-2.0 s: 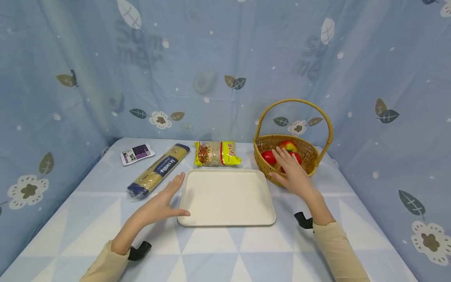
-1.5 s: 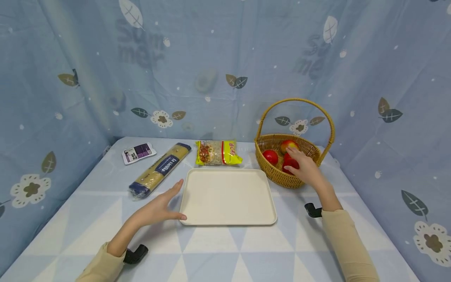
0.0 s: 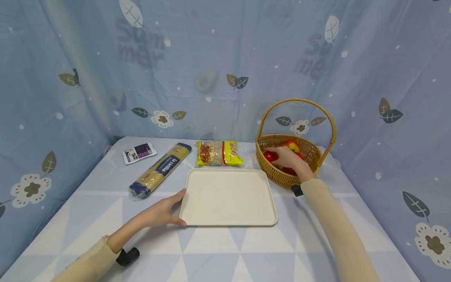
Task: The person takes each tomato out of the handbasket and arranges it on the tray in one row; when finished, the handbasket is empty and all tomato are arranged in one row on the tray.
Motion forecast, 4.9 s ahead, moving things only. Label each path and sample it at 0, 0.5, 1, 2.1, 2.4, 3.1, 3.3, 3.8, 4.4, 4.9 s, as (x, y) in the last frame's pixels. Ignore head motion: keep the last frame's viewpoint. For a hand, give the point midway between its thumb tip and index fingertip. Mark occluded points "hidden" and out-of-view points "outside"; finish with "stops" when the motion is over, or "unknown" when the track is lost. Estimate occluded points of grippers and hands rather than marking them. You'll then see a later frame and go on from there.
red-yellow tomato: (271, 157) (274, 157) (279, 156) (278, 151) (274, 151) (257, 163) (250, 170) (235, 180) (220, 187) (204, 190)
right hand: (266, 156) (272, 156) (276, 158) (279, 153) (276, 154) (259, 164) (253, 172) (238, 180) (222, 187) (207, 188)

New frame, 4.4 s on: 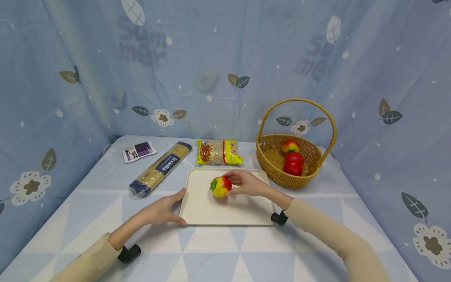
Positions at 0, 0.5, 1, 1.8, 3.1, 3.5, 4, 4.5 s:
red-yellow tomato: (221, 186) (205, 189) (205, 188) (200, 188) stops
right hand: (223, 186) (207, 187) (207, 187) (201, 190) (209, 183) (220, 180) (240, 171) (261, 162)

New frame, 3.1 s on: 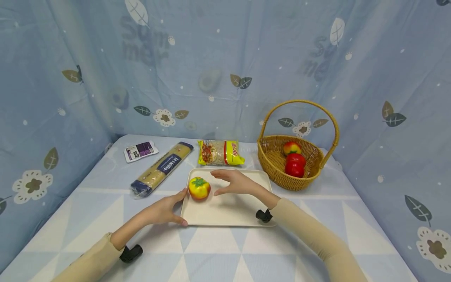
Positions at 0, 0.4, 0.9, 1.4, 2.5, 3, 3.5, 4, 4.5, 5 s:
red-yellow tomato: (295, 170) (295, 170) (295, 170) (295, 170) (295, 170) (294, 168) (295, 167) (295, 165) (294, 161) (289, 157)
right hand: (211, 184) (222, 180) (241, 172) (262, 163) (290, 161) (291, 163) (291, 164) (294, 159) (294, 155) (290, 153)

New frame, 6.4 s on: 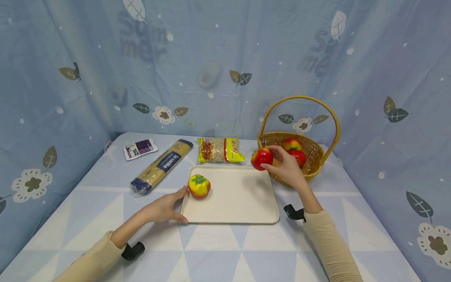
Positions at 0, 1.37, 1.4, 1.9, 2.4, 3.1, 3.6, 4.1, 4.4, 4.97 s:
red-yellow tomato: (262, 159) (232, 180) (231, 181) (224, 182) (224, 182) (227, 188) (227, 188) (223, 186) stops
right hand: (262, 157) (230, 178) (229, 178) (222, 179) (222, 180) (226, 181) (229, 185) (224, 183) stops

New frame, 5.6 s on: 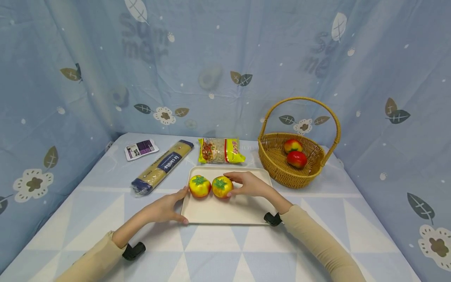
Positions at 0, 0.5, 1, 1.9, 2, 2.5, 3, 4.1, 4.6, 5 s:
right hand: (223, 185) (228, 184) (240, 176) (266, 157) (268, 156) (282, 154) (292, 152) (295, 154) (288, 155) (290, 151)

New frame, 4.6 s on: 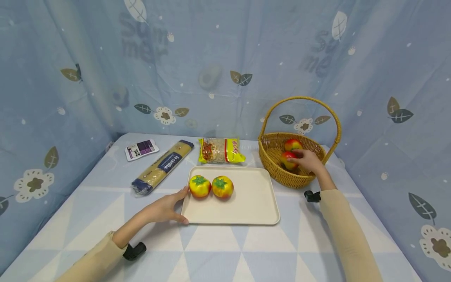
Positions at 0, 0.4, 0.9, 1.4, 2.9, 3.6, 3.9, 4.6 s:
red-yellow tomato: (290, 160) (291, 159) (293, 158) (295, 158) (285, 153) (262, 165) (254, 174) (246, 189)
right hand: (288, 155) (290, 151) (290, 155) (294, 156) (287, 153) (264, 164) (256, 173) (248, 186)

